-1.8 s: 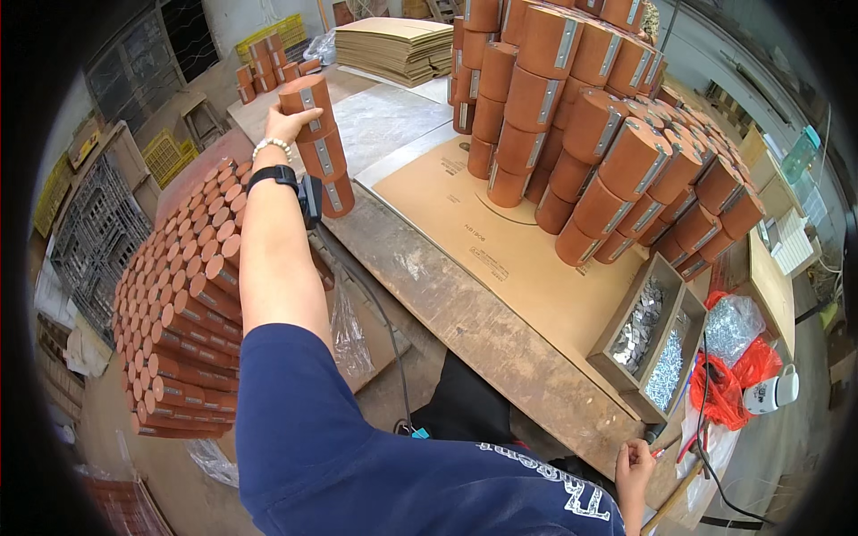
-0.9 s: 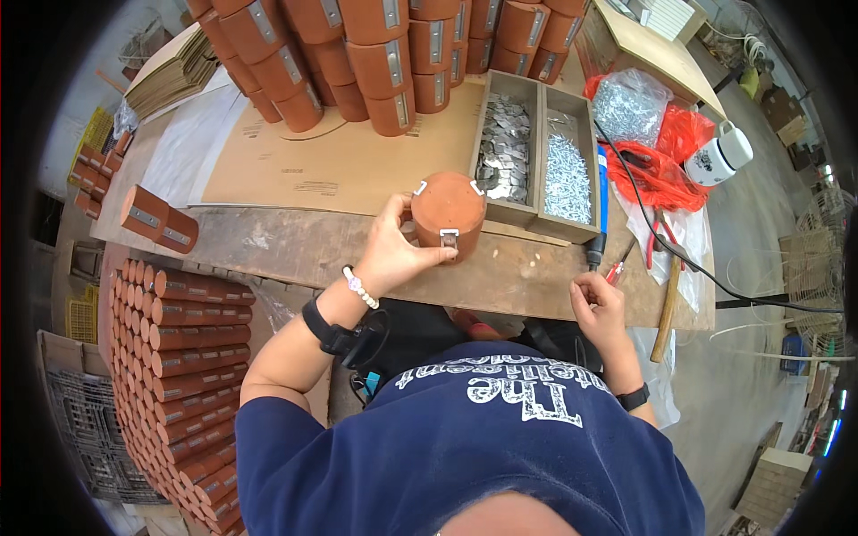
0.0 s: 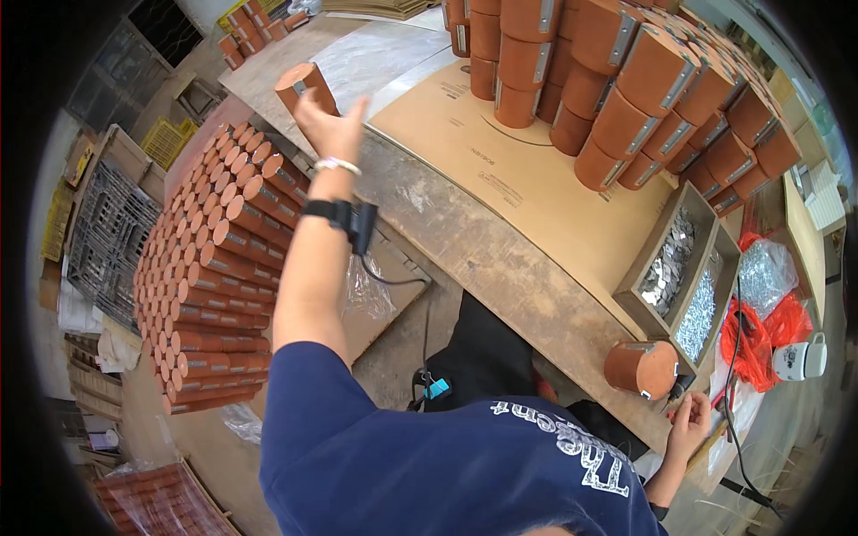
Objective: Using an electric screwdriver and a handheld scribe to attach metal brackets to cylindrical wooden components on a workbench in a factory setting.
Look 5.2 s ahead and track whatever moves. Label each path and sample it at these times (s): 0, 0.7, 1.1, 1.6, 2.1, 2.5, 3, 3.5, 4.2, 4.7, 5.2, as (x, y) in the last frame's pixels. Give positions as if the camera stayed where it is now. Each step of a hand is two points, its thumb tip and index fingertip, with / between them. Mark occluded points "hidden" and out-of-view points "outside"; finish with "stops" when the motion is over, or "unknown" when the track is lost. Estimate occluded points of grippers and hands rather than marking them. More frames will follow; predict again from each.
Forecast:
brown wooden cylinder with metal brackets: (641, 368) (641, 368) (641, 368) (641, 368) (658, 383) (674, 397) stops
stack of two brown wooden cylinders: (307, 96) (324, 109) (471, 190) (518, 223) (598, 287) stops
blue electric screwdriver: (681, 386) (681, 386) (681, 386) (681, 386) (681, 386) (681, 386) (681, 386) (699, 325) (770, 386) (768, 490) (757, 502)
small silver screw: hidden hidden hidden hidden hidden hidden hidden hidden (698, 305) (661, 409) (653, 400)
left hand: (369, 99)/(313, 92) (346, 114)/(313, 110) (481, 230)/(462, 187) (520, 256)/(498, 203) (573, 297)/(575, 257) (673, 303)/(683, 290) (668, 309)/(674, 301) (688, 312)/(689, 305) (696, 311)/(695, 303) (651, 408)/(666, 402) (649, 400)/(656, 397)
right hand: (687, 395)/(686, 395) (702, 397)/(701, 398) (699, 397)/(700, 397) (630, 399)/(679, 363) (617, 390)/(672, 353) (684, 407)/(690, 399) (692, 413)/(695, 411) (680, 333)/(693, 325) (749, 396)/(759, 366) unknown

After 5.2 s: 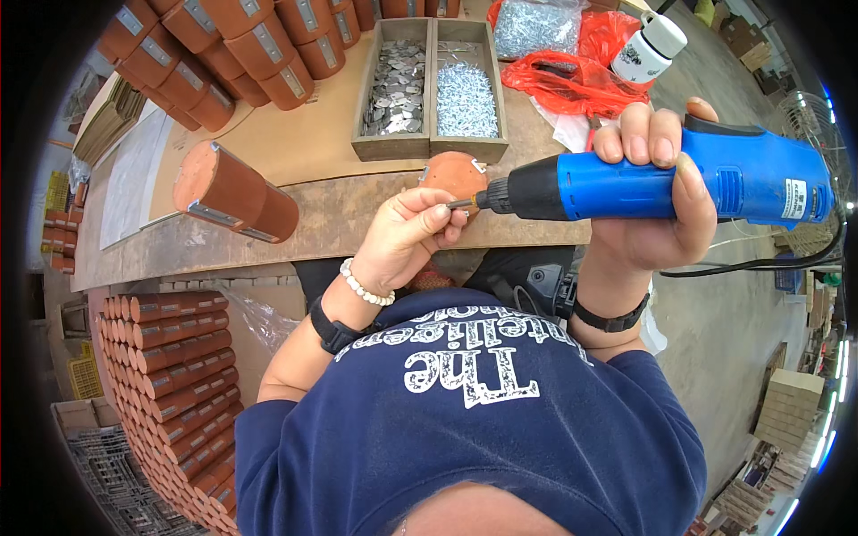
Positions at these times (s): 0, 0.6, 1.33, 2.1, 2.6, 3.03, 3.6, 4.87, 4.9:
blue electric screwdriver: (664, 182) (665, 178) (677, 181) (717, 203) (716, 204) (708, 205) (697, 208) (683, 199) (681, 199)
small flat metal plate: hidden hidden hidden hidden (392, 94) (390, 102) hidden (456, 209) (456, 209)
small silver screw: (446, 206) (463, 202) (484, 197) (511, 198) (506, 205) (498, 210) (491, 213) stops
left hand: (438, 210)/(449, 201) (454, 213)/(463, 212) (474, 190)/(483, 183) (401, 113)/(406, 100) (386, 100)/(395, 88) (390, 101)/(395, 94) (431, 132)/(441, 122) (453, 219)/(454, 196) (452, 220)/(454, 197)
right hand: (693, 187)/(701, 92) (676, 208)/(689, 92) (720, 192)/(730, 107) (737, 209)/(744, 142) (737, 208)/(741, 142) (735, 205)/(737, 139) (739, 210)/(737, 141) (725, 200)/(721, 132) (722, 199)/(719, 131)

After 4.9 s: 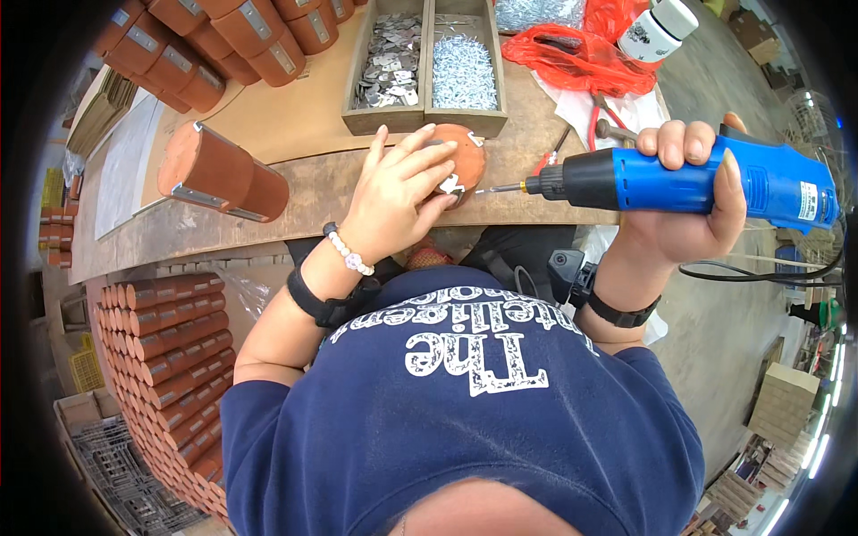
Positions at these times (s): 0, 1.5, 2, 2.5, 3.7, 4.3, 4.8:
brown wooden cylinder with metal brackets: (456, 161) (450, 152) (446, 149) (446, 148) (444, 148) (446, 157) (440, 157)
blue electric screwdriver: (694, 181) (662, 129) (637, 85) (632, 62) (618, 54) (609, 46) (725, 160)
small flat metal plate: (450, 185) (457, 184) (458, 185) (459, 186) (457, 185) (456, 184) (426, 172)
left hand: (446, 196)/(448, 172) (456, 196)/(453, 173) (458, 200)/(452, 175) (457, 198)/(453, 173) (456, 199)/(450, 173) (461, 202)/(445, 162) (439, 196)/(437, 110)
right hand: (736, 185)/(735, 112) (539, 122)/(588, 48) (477, 119)/(515, 42) (482, 102)/(513, 34) (474, 108)/(491, 65) (495, 92)/(513, 15) (688, 139)/(718, 71)

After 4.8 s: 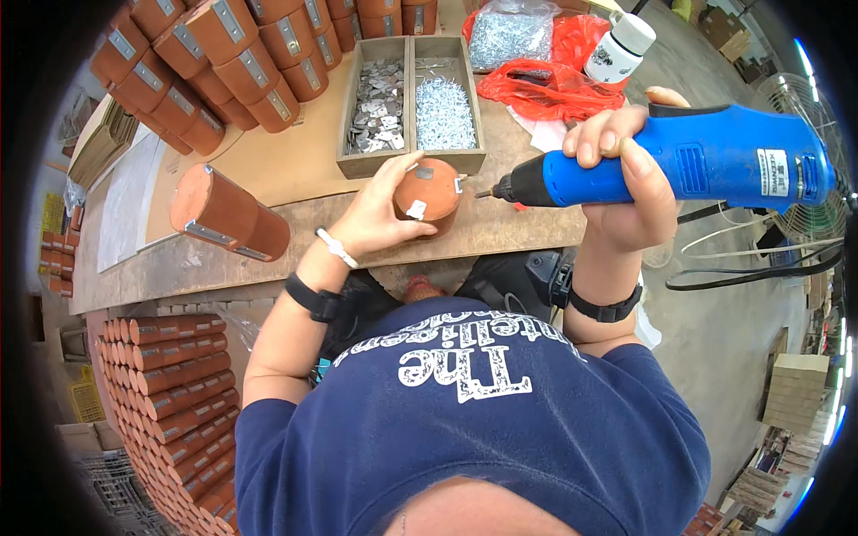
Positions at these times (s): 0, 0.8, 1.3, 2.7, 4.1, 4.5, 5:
brown wooden cylinder with metal brackets: (428, 194) (426, 185) (410, 205) (407, 197) (431, 189) (430, 188) (426, 196)
blue electric screwdriver: (670, 161) (690, 186) (700, 206) (669, 198) (646, 172) (642, 167) (669, 178)
small flat metal plate: (417, 209) (409, 162) hidden hidden hidden hidden (398, 186)
small flat metal plate: (424, 172) hidden hidden (406, 215) (433, 212) stops
left hand: (430, 231)/(423, 152) (431, 221)/(440, 201) (398, 227)/(405, 220) (404, 229)/(410, 188) (435, 225)/(430, 199) (435, 226)/(428, 195) (430, 121)/(435, 110)
right hand: (633, 150)/(657, 83) (665, 180)/(678, 117) (639, 197)/(672, 154) (657, 186)/(670, 133) (636, 162)/(638, 107) (630, 159)/(632, 101) (643, 170)/(656, 116)

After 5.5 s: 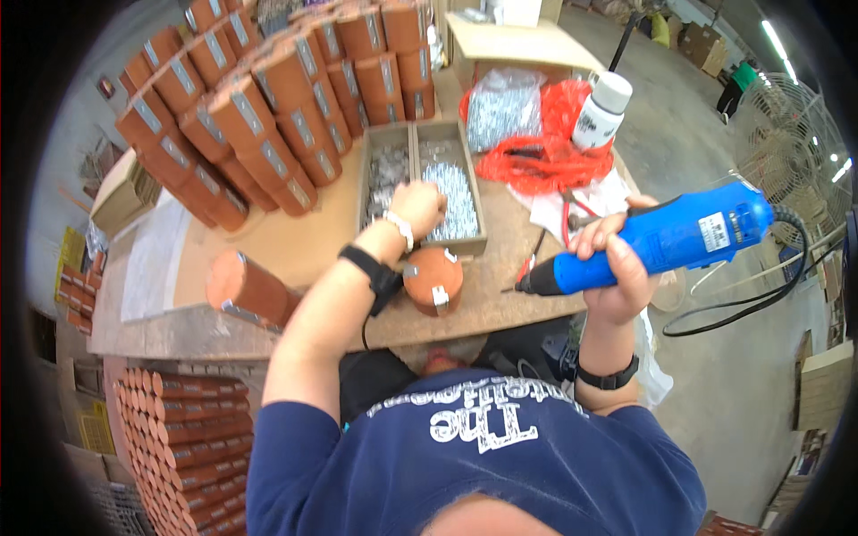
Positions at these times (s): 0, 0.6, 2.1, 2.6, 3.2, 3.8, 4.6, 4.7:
brown wooden cylinder with metal brackets: (433, 280) (433, 280) (448, 290) (450, 289) (445, 276) (443, 283) hidden hidden
blue electric screwdriver: (653, 241) (637, 234) (493, 197) (481, 197) (475, 195) (480, 188) stops
small silver screw: hidden (453, 276) (431, 306) (430, 303) (431, 304) hidden hidden hidden
left hand: (440, 218)/(437, 215) (444, 272)/(440, 265) (416, 299)/(441, 282) (419, 296)/(440, 282) (446, 305)/(441, 283) (442, 303)/(437, 286) unknown
right hand: (618, 243)/(635, 194) (637, 226)/(641, 163) (434, 228)/(438, 185) (422, 236)/(435, 209) (421, 238)/(437, 205) (422, 237)/(439, 195) (422, 231)/(434, 189) (420, 232)/(433, 189)

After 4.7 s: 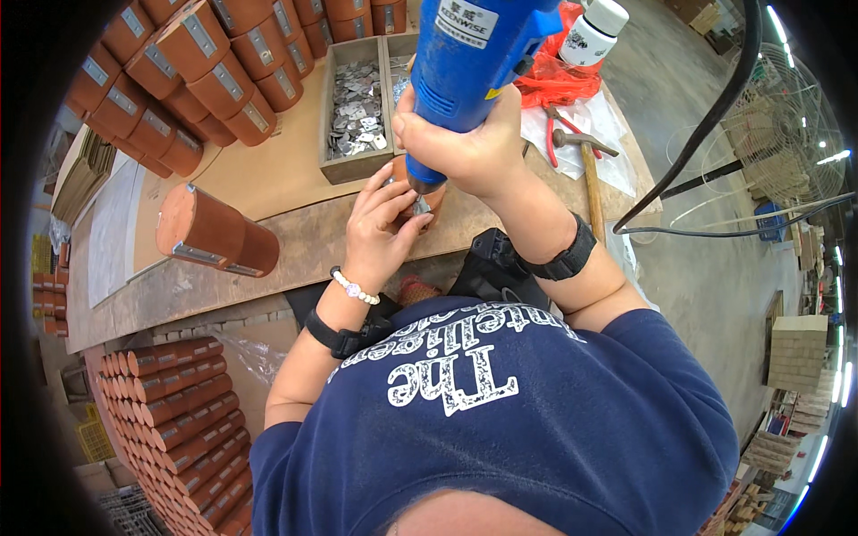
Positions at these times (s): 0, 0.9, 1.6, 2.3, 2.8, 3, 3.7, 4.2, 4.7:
blue electric screwdriver: (464, 70) (480, 75) (664, 125) (654, 128) (684, 147) (703, 161) (700, 167) (705, 162) (707, 170)
small flat metal plate: hidden (417, 206) (399, 206) (399, 206) hidden hidden hidden hidden hidden
small silver screw: hidden hidden hidden hidden (434, 162) (442, 176) (445, 188) (452, 195) (451, 204)
right hand: (398, 123)/(413, 77) (409, 126)/(427, 72) (639, 107)/(644, 74) (613, 120)/(627, 91) (645, 131)/(661, 90) (657, 146)/(676, 98) (650, 156)/(664, 100) (648, 158)/(665, 97) (644, 173)/(659, 102)

